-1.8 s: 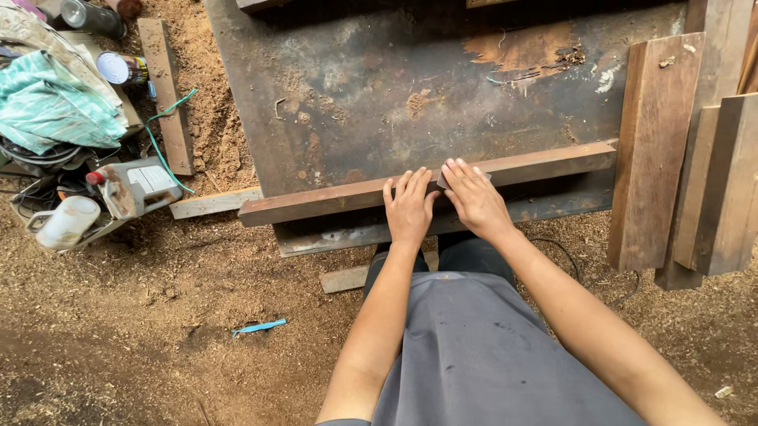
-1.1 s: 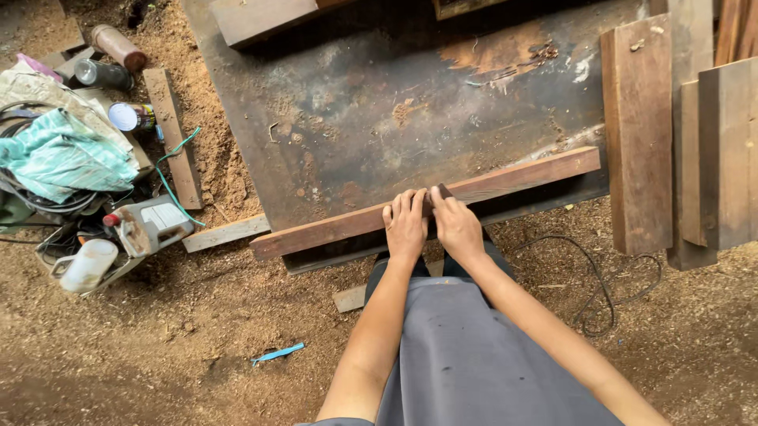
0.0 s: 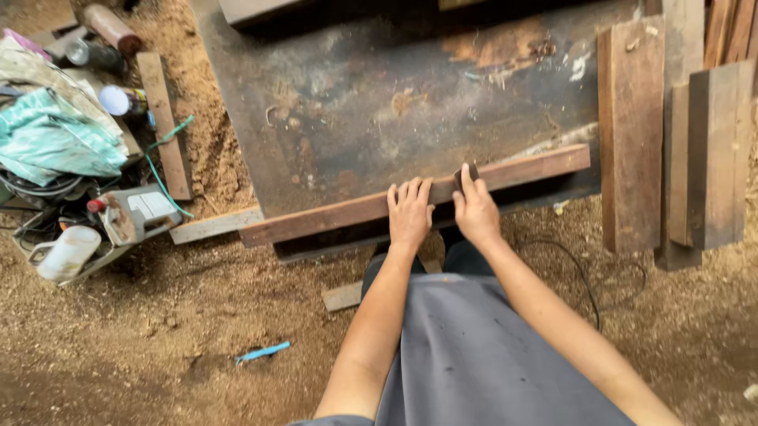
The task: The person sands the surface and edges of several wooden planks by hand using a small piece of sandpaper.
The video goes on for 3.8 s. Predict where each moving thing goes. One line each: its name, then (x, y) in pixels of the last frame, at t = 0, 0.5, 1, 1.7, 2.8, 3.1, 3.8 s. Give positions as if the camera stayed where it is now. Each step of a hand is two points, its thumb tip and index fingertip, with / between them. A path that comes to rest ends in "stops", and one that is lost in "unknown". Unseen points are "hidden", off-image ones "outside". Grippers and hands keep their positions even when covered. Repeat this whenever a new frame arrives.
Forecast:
long narrow reddish wooden plank: (416, 196) (415, 199) (422, 198) (424, 199) (425, 186) stops
small piece of dark sandpaper: (465, 176) (460, 185) (466, 191) (462, 188) (473, 162) (470, 153) (464, 156)
left hand: (431, 207)/(429, 179) (444, 218)/(439, 174) (450, 216)/(442, 173) (447, 208)/(443, 179) (450, 188)/(452, 170) (455, 189)/(454, 165) (452, 181)/(448, 161)
right hand: (457, 193)/(466, 165) (456, 222)/(463, 163) (470, 220)/(462, 166) (468, 216)/(463, 164) (461, 189)/(463, 162) (464, 177)/(464, 152) (461, 180)/(461, 157)

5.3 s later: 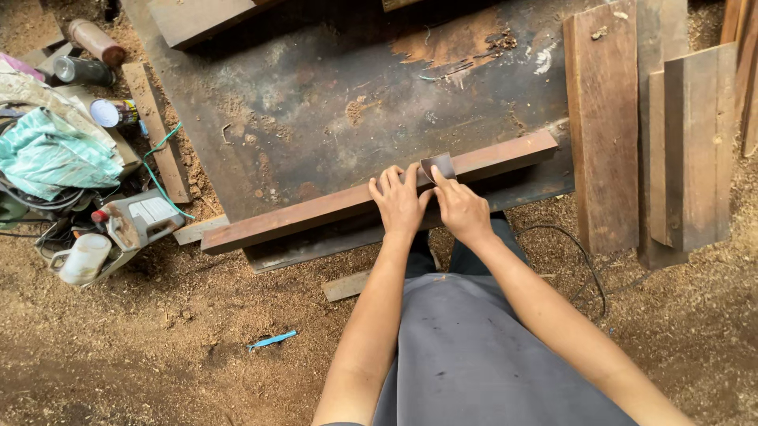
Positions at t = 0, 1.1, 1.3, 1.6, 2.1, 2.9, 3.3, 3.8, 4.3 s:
long narrow reddish wooden plank: (380, 194) (372, 208) (374, 209) (378, 205) (399, 198) (375, 202) (380, 201) (382, 193) (372, 198)
small piece of dark sandpaper: (438, 168) (521, 168) (459, 185) (497, 150) (449, 178) (371, 199) (378, 192) (333, 197) (283, 212)
left hand: (429, 192)/(414, 165) (445, 209)/(434, 179) (446, 203)/(438, 175) (458, 194)/(441, 167) (446, 218)/(427, 180) (356, 243)/(333, 208) (347, 242)/(325, 204) (320, 242)/(294, 207) (285, 248)/(261, 218)
right hand: (438, 191)/(437, 168) (502, 185)/(514, 160) (460, 206)/(457, 178) (483, 173)/(487, 142) (447, 198)/(444, 160) (366, 219)/(368, 183) (367, 212)/(373, 176) (332, 218)/(325, 185) (285, 233)/(276, 200)

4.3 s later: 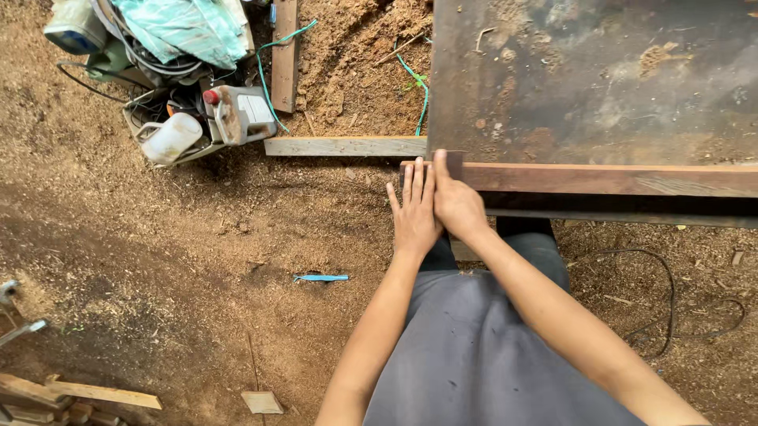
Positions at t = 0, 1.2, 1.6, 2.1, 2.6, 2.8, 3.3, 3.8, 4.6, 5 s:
long narrow reddish wooden plank: (604, 179) (616, 177) (613, 174) (612, 175) (615, 184) (622, 183) (632, 163) (588, 173) (586, 172) (587, 165)
small piece of dark sandpaper: (450, 164) (533, 173) (441, 170) (439, 164) (475, 167) (442, 163) (513, 156) (549, 157) (574, 167) (613, 155)
left hand: (436, 207)/(428, 165) (438, 185)/(403, 150) (425, 173)/(390, 138) (422, 189)/(412, 154) (424, 194)/(422, 165) (426, 183)/(426, 156) (485, 193)/(492, 151) (525, 188)/(527, 155) (544, 185)/(558, 152) (555, 177)/(552, 148)
right hand: (441, 189)/(450, 148) (509, 188)/(530, 150) (441, 192)/(436, 155) (434, 190)/(429, 159) (459, 183)/(468, 152) (429, 189)/(433, 155) (500, 176)/(508, 145) (533, 181)/(545, 141) (564, 189)/(570, 148) (591, 175)/(609, 137)

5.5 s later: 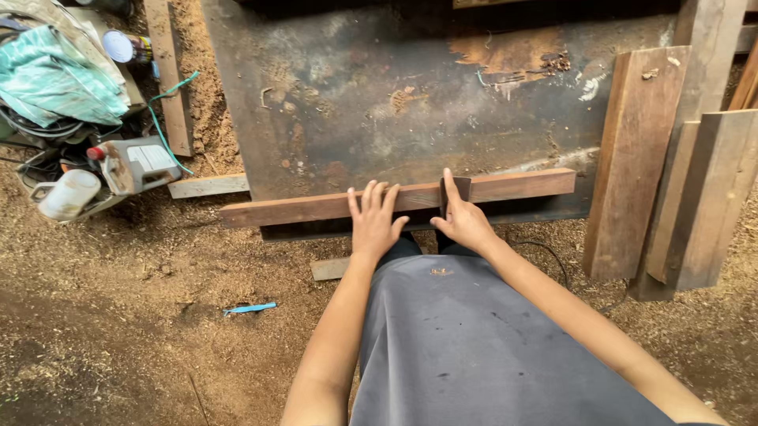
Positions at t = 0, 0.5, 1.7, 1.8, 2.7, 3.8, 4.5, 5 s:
small piece of dark sandpaper: (456, 192) (456, 194) (477, 183) (471, 186) (485, 178) (549, 169) (555, 187) (527, 194)
left hand: (405, 218)/(394, 187) (436, 211)/(434, 185) (442, 211)/(439, 185) (446, 209)/(440, 184) (461, 207)/(444, 178) (487, 208)/(490, 177) (492, 213)/(494, 188) (479, 219)/(492, 183)
right hand: (435, 224)/(452, 170) (453, 224)/(448, 170) (464, 209)/(462, 183) (460, 211)/(460, 185) (488, 206)/(480, 178) (545, 184)/(541, 165) (546, 203)/(549, 182) (509, 224)/(524, 190)

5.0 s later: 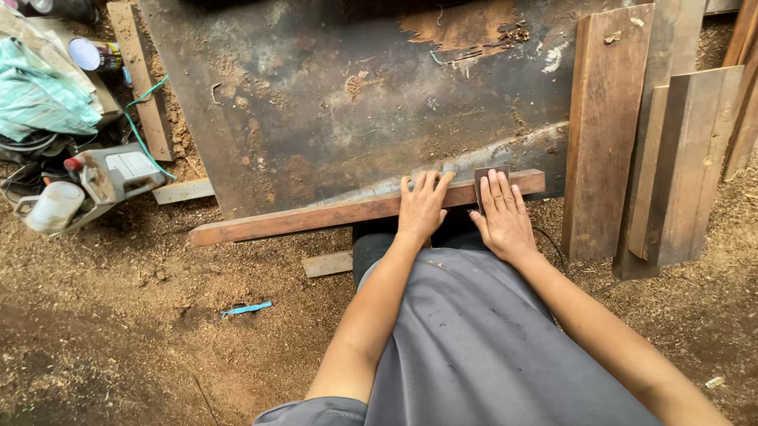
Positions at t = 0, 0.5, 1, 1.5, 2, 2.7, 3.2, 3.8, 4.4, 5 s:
small piece of dark sandpaper: (488, 182) (465, 183) (450, 188) (466, 187) (442, 193) (434, 191) (419, 193) (433, 192) (425, 190) (391, 195)
left hand: (444, 211)/(451, 173) (411, 220)/(416, 192) (407, 216)/(415, 189) (428, 215)/(418, 191) (420, 214)/(410, 192) (418, 212)/(408, 190) (417, 212)/(407, 190) (419, 211)/(400, 191) (394, 215)/(382, 197) (380, 215)/(374, 192)
right hand: (472, 215)/(484, 179) (460, 212)/(462, 180) (470, 205)/(450, 191) (466, 206)/(461, 186) (445, 212)/(438, 193) (438, 197)/(432, 186) (435, 197)/(426, 190) (436, 192)/(429, 187) (434, 195)/(423, 188) (402, 203)/(392, 194)

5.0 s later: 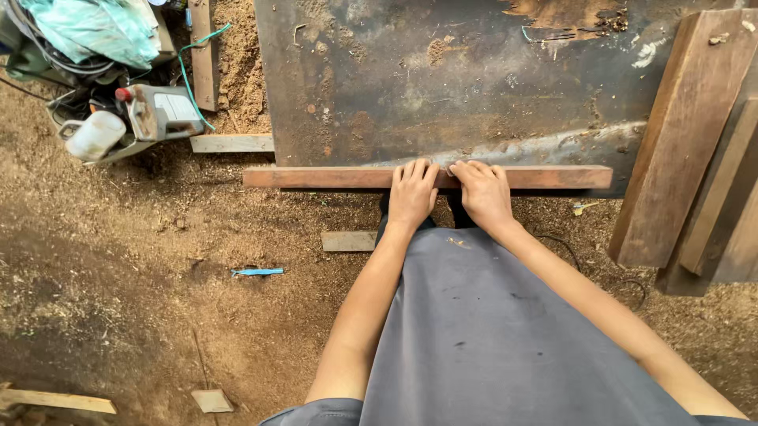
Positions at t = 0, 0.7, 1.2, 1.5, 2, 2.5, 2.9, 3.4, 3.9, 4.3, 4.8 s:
long narrow reddish wooden plank: (428, 178) (431, 175) (426, 173) (421, 171) (417, 170) (419, 170) (414, 167) stops
small piece of dark sandpaper: (455, 170) (431, 168) (391, 168) (379, 164) (379, 163) (383, 158) (375, 155) (338, 151) (295, 155) (290, 156) (318, 157)
left hand: (435, 190)/(436, 165) (395, 191)/(401, 164) (370, 185)/(363, 155) (367, 185)/(357, 160) (362, 183)/(352, 161) (332, 181)/(329, 160) (322, 182)/(317, 156) (305, 178)/(292, 154) (295, 179)/(278, 151) (287, 175)/(275, 150) (292, 178)/(283, 150)
right hand: (465, 180)/(456, 169) (436, 178)/(427, 165) (396, 176)/(389, 169) (392, 169)/(385, 163) (383, 171)/(373, 164) (378, 166)/(371, 161) (365, 162)/(359, 154) (330, 163)/(324, 154) (298, 177)/(288, 161) (299, 177)/(290, 163) (317, 165)/(311, 155)

